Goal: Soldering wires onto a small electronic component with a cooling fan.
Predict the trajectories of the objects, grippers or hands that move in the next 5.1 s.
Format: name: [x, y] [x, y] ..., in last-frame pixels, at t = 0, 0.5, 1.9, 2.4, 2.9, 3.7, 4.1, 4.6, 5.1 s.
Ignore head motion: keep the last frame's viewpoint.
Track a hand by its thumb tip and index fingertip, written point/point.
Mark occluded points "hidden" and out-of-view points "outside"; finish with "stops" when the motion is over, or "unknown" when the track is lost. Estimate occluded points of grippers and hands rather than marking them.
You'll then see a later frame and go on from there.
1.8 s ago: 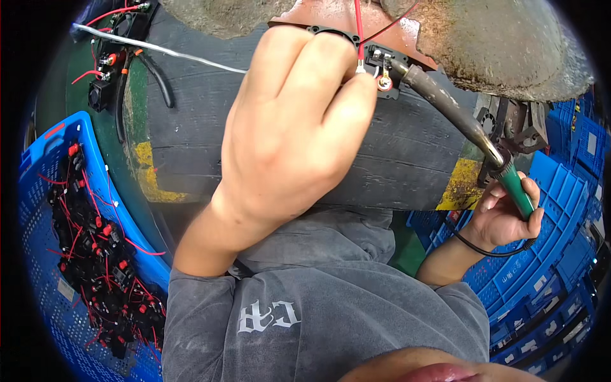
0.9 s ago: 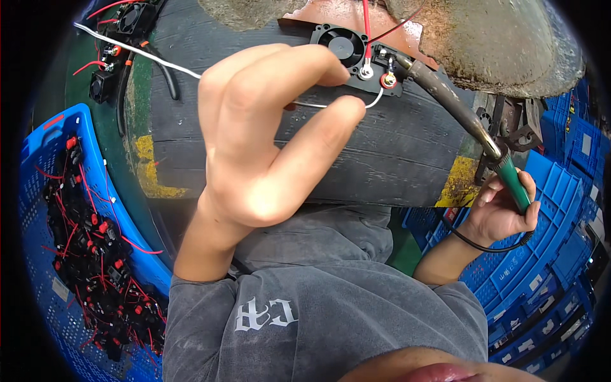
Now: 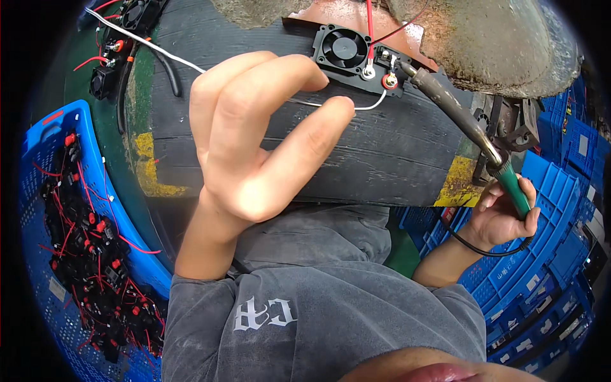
soldering iron with green handle: [475, 132] [477, 138] [476, 127] [476, 129] [477, 133] [478, 136] [462, 127] [456, 123] [453, 114]
silver solder wire: [200, 70] [201, 73] [203, 64] [205, 67] [212, 74] [196, 36] [183, 36] stops
black fan module with red wires: [359, 60] [359, 60] [359, 60] [359, 60] [359, 60] [359, 60] [372, 68] [360, 74] [345, 152]
left hand: [326, 116]/[348, 104] [321, 110]/[337, 101] [314, 104]/[334, 90] [312, 106]/[334, 93] [317, 118]/[339, 104] [264, 78]/[265, 56] [341, 78]/[369, 28] [326, 80]/[350, 44] [310, 164]/[342, 122]
right hand: [538, 216]/[523, 174] [538, 223]/[522, 183] [541, 211]/[524, 167] [541, 213]/[523, 170] [542, 216]/[524, 172] [516, 208]/[504, 175] [496, 201]/[485, 163] [493, 199]/[480, 157] [492, 194]/[479, 151]

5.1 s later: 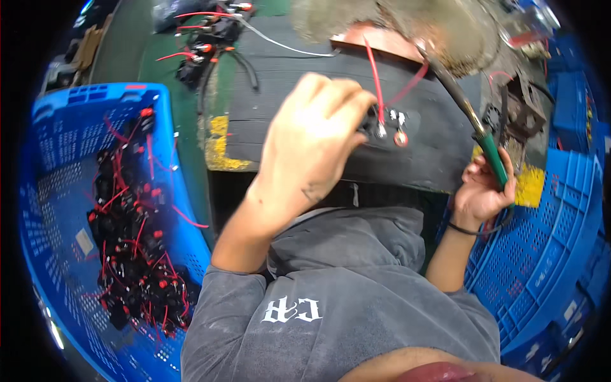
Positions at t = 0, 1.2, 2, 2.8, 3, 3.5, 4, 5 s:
soldering iron with green handle: [471, 115] [462, 108] [463, 108] [470, 118] [471, 115] [479, 115] [482, 102] [466, 102]
black fan module with red wires: [377, 124] [166, 41] [177, 43] stops
black fan module with red wires: hidden hidden hidden hidden hidden [149, 202] [151, 198] [264, 119]
left hand: [353, 139]/[373, 100] [167, 45]/[155, 37] [180, 52]/[171, 43] [140, 108]/[135, 95] [129, 165]/[124, 155] [147, 190]/[139, 180] [176, 209]/[155, 185] [237, 131]/[274, 85]
right hand: [516, 182]/[499, 145] [512, 176]/[495, 145] [514, 177]/[498, 144] [517, 182]/[499, 146] [523, 183]/[503, 148] [531, 187]/[509, 144] [529, 182]/[514, 143] [519, 173]/[498, 134]

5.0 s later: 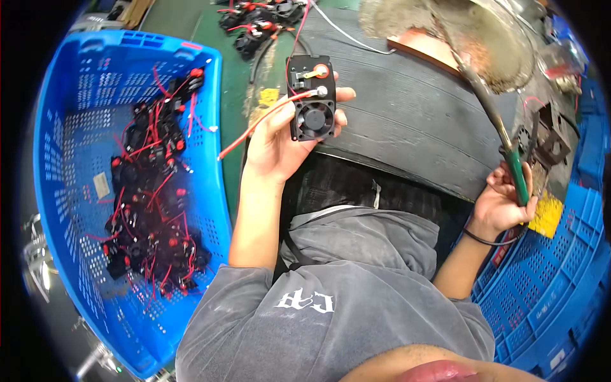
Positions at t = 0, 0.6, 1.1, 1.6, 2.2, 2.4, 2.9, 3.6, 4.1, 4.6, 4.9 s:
soldering iron with green handle: [497, 124] [530, 180] [545, 190] [543, 186] [540, 184] [538, 184] [535, 178] [519, 162] [515, 155] stops
silver solder wire: [344, 33] [344, 33] [344, 33] [344, 33] [344, 33] [344, 33] [333, 43] [355, 35] stops
black fan module with red wires: [312, 97] [394, 105] [450, 71] [438, 70] [428, 71] stops
left hand: [285, 102]/[325, 70] [394, 119]/[403, 108] [451, 83]/[448, 65] [433, 65]/[432, 53] [417, 87]/[397, 44] [382, 84]/[383, 67] [353, 58]/[354, 52] [414, 81]/[425, 73] [408, 79]/[425, 70] stops
right hand: [537, 202]/[522, 161] [539, 269]/[541, 231] [545, 277]/[549, 240] [546, 271]/[549, 235] [548, 270]/[550, 233] [548, 272]/[549, 233] [550, 268]/[550, 228] [564, 246]/[552, 198] [571, 231]/[552, 184] [573, 229]/[552, 182] [575, 226]/[553, 178]

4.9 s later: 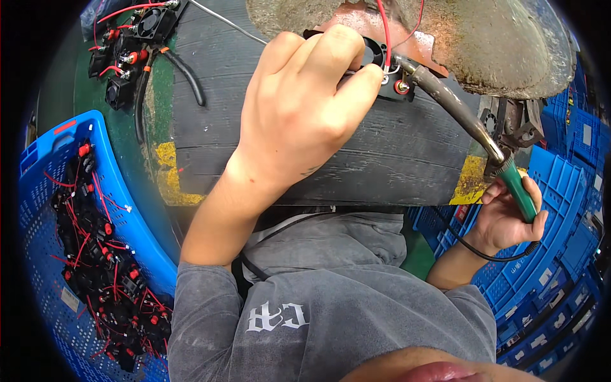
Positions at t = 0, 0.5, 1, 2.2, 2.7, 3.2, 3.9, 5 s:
soldering iron with green handle: [483, 138] [486, 133] [492, 140] [501, 133] [489, 130] [490, 131] [490, 137] [488, 143]
silver solder wire: [260, 40] [259, 42] [261, 45] [266, 46] [254, 32] [253, 31] [254, 30] [260, 27]
left hand: [346, 86]/[375, 69] [348, 87]/[372, 70] [358, 94]/[368, 76] [363, 96]/[377, 82] [356, 92]/[380, 80] [357, 88]/[376, 79] [357, 87]/[371, 80] [363, 88]/[387, 74]
right hand: [548, 220]/[527, 174] [550, 220]/[531, 173] [560, 232]/[542, 181] [560, 228]/[544, 179] [551, 218]/[533, 170] [554, 220]/[534, 173] [555, 224]/[535, 178] [547, 224]/[529, 182]

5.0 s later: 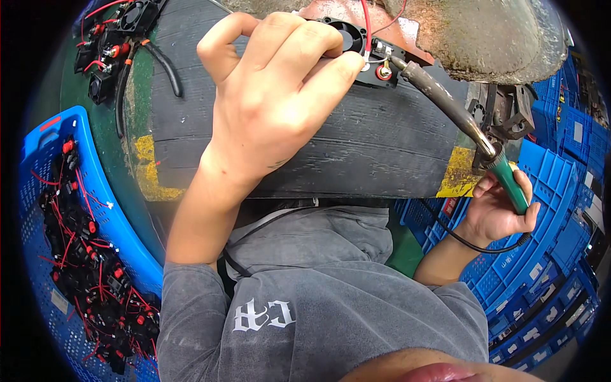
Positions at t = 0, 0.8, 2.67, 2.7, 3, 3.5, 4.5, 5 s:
soldering iron with green handle: [474, 131] [471, 129] [470, 125] [471, 126] [471, 129] [470, 127] [472, 118] [476, 124]
left hand: [338, 73]/[363, 57] [343, 72]/[363, 58] [342, 66]/[369, 54] [342, 66]/[369, 54] [341, 68]/[368, 55] [342, 66]/[369, 52] [342, 54]/[362, 35] [343, 60]/[367, 47]

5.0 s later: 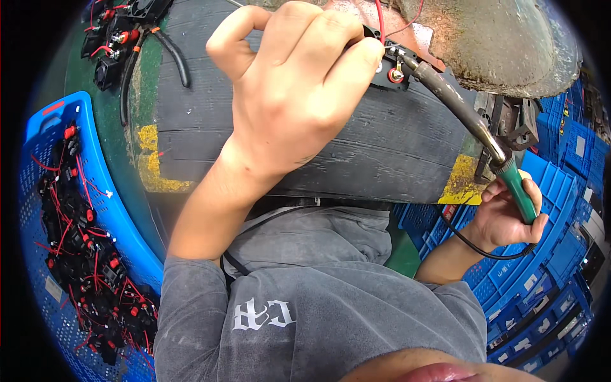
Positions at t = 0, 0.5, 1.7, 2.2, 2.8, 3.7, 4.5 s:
soldering iron with green handle: [482, 132] [480, 126] [489, 152] [500, 188] [490, 195] [492, 198] [490, 204]
silver solder wire: [240, 5] [251, 13] [249, 12] [178, 47] [208, 12] stops
left hand: [355, 59]/[381, 48] [349, 58]/[373, 46] [343, 54]/[367, 48] [298, 70]/[319, 51] [351, 63]/[412, 36] [287, 93]/[319, 76] [266, 104]/[292, 82]
right hand: [546, 227]/[529, 178] [541, 214]/[523, 168] [536, 239]/[525, 198] [515, 258]/[513, 229] [497, 254]/[497, 227] [501, 260]/[498, 226] [504, 255]/[499, 230]

